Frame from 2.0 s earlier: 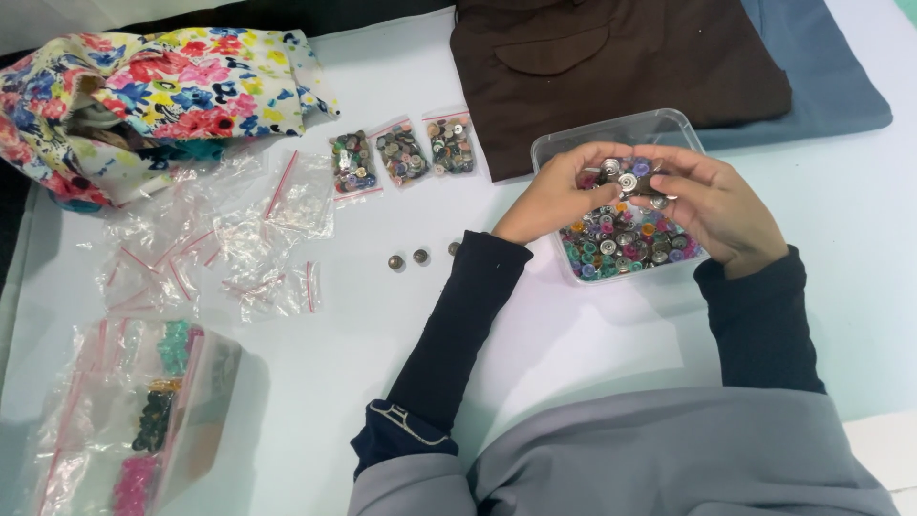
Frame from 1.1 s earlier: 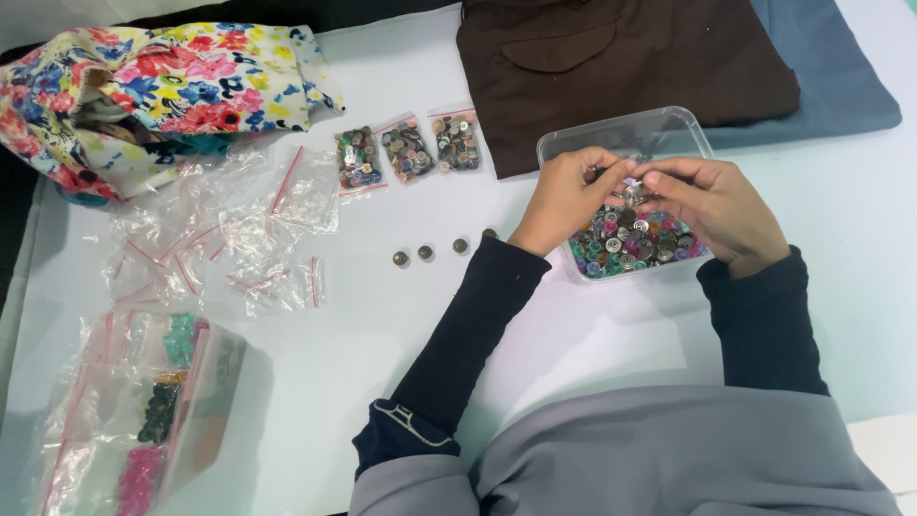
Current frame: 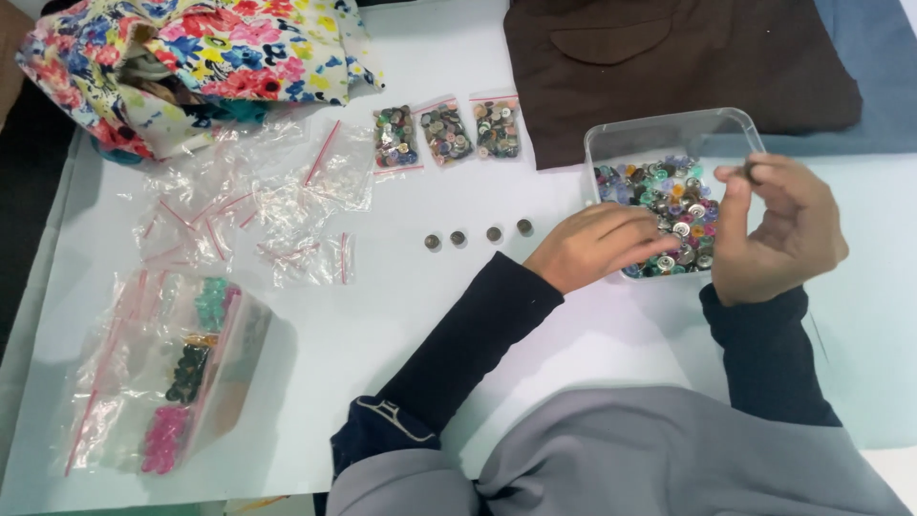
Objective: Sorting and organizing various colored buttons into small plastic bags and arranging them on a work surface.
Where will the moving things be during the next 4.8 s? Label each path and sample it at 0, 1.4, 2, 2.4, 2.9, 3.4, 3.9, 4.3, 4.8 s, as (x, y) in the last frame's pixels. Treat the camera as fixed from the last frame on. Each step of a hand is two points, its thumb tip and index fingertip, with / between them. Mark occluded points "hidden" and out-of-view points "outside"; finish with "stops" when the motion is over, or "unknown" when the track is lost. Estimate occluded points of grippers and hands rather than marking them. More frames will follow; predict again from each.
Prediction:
dark round metal button: (751, 169) (538, 235) stops
left hand: (669, 254)/(656, 236) (501, 253)/(501, 246) (505, 253)/(497, 239) (526, 250)/(515, 229) (678, 248)/(676, 218) (632, 223)/(635, 219) (662, 200)/(660, 187) (658, 207)/(664, 190) (663, 196)/(666, 193)
right hand: (745, 171)/(756, 167) (538, 246)/(539, 239) (528, 241)/(534, 234) (532, 253)/(535, 247) (741, 162)/(723, 144) (653, 235)/(655, 205) (667, 216)/(658, 211) (683, 201)/(672, 184) (699, 187)/(673, 176)

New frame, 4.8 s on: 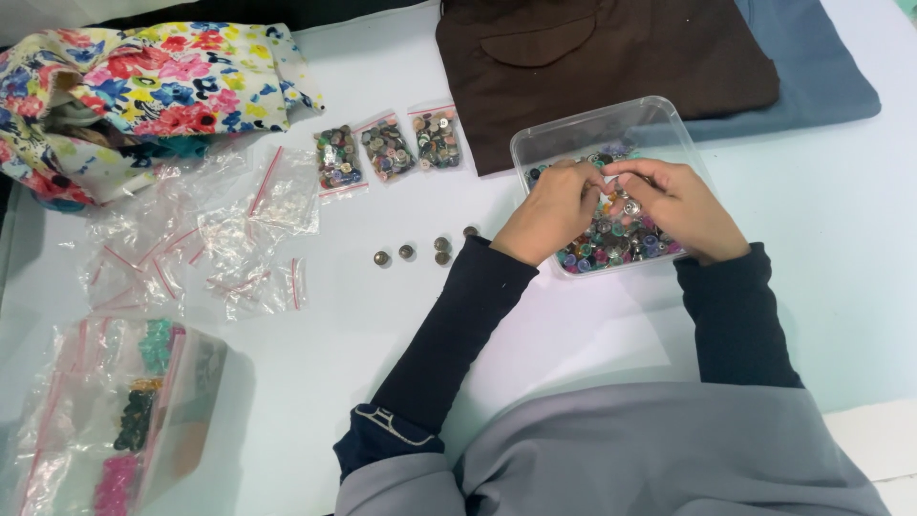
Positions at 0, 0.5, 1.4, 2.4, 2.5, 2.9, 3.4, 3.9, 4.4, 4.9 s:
dark round metal button: hidden hidden hidden (616, 214) (621, 203) (536, 239) (428, 284) (424, 267) (425, 262) (413, 261)
dark round metal button: hidden hidden hidden hidden hidden (457, 238) (401, 284) (403, 277) (401, 273) (386, 272)
left hand: (597, 192)/(601, 188) (604, 202)/(601, 188) (596, 187)/(599, 191) (597, 181)/(595, 158) (599, 174)/(599, 145) (463, 248)/(455, 230) (400, 291)/(396, 287) (397, 291)/(399, 286) (392, 289)/(393, 277) (450, 303)/(444, 288)
right hand: (626, 180)/(603, 171) (630, 191)/(606, 169) (624, 191)/(611, 162) (585, 220)/(590, 212) (589, 207)/(587, 201) (572, 206)/(576, 197) (434, 289)/(429, 291) (429, 276)/(424, 274) (429, 272)/(427, 265) (459, 293)/(452, 286)

